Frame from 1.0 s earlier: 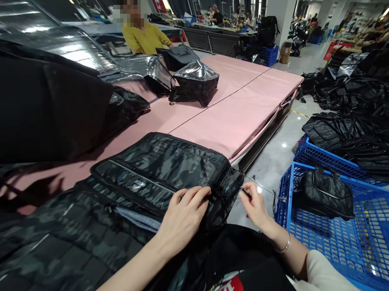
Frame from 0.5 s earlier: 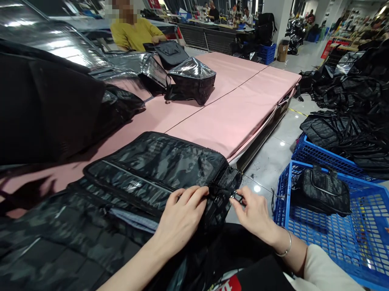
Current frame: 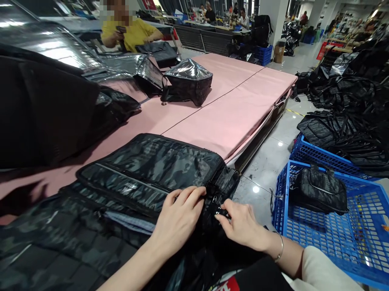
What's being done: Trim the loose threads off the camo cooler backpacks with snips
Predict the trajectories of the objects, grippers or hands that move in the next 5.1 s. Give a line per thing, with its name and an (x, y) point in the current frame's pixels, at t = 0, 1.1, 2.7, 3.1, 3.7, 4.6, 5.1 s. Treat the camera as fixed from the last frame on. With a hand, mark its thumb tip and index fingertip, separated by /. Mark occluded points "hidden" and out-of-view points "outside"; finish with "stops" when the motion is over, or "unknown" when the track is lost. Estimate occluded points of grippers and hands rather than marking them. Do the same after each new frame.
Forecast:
camo cooler backpack: (100, 226) (100, 226) (29, 274) outside outside hidden hidden
black and red thread snips: (221, 212) (236, 198) (223, 152) (222, 158) (218, 177) (178, 191) (153, 190)
left hand: (196, 205)/(204, 203) (194, 214)/(201, 214) unknown
right hand: (219, 217)/(221, 213) (231, 198)/(232, 198) (211, 161)/(210, 158) (207, 165)/(207, 153) (209, 181)/(210, 172) (173, 200)/(173, 191) (140, 198)/(146, 192)

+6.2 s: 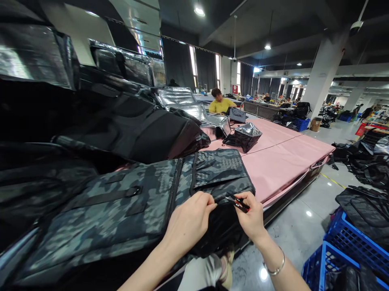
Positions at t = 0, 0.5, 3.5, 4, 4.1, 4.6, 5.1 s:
camo cooler backpack: (141, 215) (141, 215) (137, 217) (134, 219) (128, 223) (118, 231) (118, 231)
black and red thread snips: (239, 204) (239, 204) (240, 183) (238, 185) (236, 190) (239, 200) (246, 195)
left hand: (210, 203)/(209, 211) (212, 212)/(211, 201) (212, 258)/(209, 263) (174, 272)/(166, 284) (164, 263)/(158, 274) (219, 203)/(222, 210) (204, 224)/(208, 214)
right hand: (236, 205)/(236, 200) (236, 205)/(235, 200) (234, 185)/(238, 186) (231, 185)/(235, 188) (230, 189)/(233, 192) (235, 202)/(233, 205) (234, 195)/(232, 193)

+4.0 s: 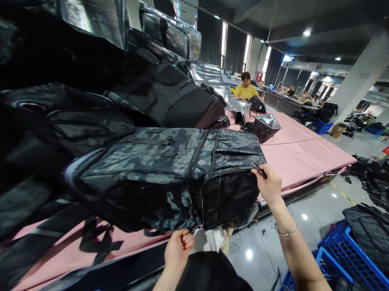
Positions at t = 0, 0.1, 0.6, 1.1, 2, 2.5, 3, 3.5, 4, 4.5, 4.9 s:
camo cooler backpack: (169, 176) (166, 178) (164, 182) (163, 182) (160, 181) (161, 183) stops
black and red thread snips: (261, 171) (258, 175) (260, 185) (268, 182) (244, 174) (240, 180) (233, 180) (252, 175) (243, 172) (254, 176) (249, 180)
left hand: (188, 230)/(181, 237) (183, 220)/(178, 228) (248, 182)/(248, 190) (230, 198)/(236, 190) (223, 175)/(221, 183) (223, 174)/(218, 183) (222, 179)/(218, 183) (228, 176)/(220, 184) (234, 179)/(232, 183) (234, 177)/(231, 183) (236, 178)/(229, 184)
right hand: (254, 169)/(256, 173) (253, 173)/(254, 176) (256, 186)/(253, 188) (257, 179)/(254, 177) (240, 175)/(243, 183) (240, 178)/(234, 176) (238, 178)/(230, 178) (243, 173)/(240, 177) (238, 173)/(240, 180) (254, 178)/(251, 174) (252, 182)/(250, 179)

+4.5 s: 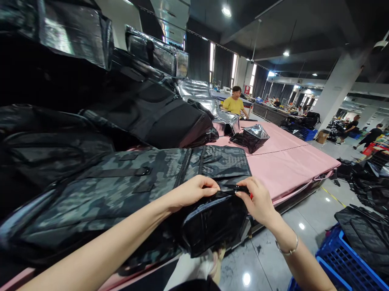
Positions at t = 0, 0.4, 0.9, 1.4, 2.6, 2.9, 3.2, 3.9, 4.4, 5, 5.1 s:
black and red thread snips: (241, 189) (236, 193) (234, 193) (232, 195) (235, 190) (234, 189) (234, 188) (229, 189) (237, 187) (237, 200) (234, 200)
right hand: (240, 191)/(237, 187) (239, 195)/(237, 192) (239, 193)/(236, 194) (235, 196)/(232, 194) (237, 190)/(234, 188) (236, 191)/(233, 189) (234, 189)/(233, 189) (221, 179)/(233, 192) (229, 194)/(233, 188) (235, 205)/(238, 204) (233, 205)/(237, 204)

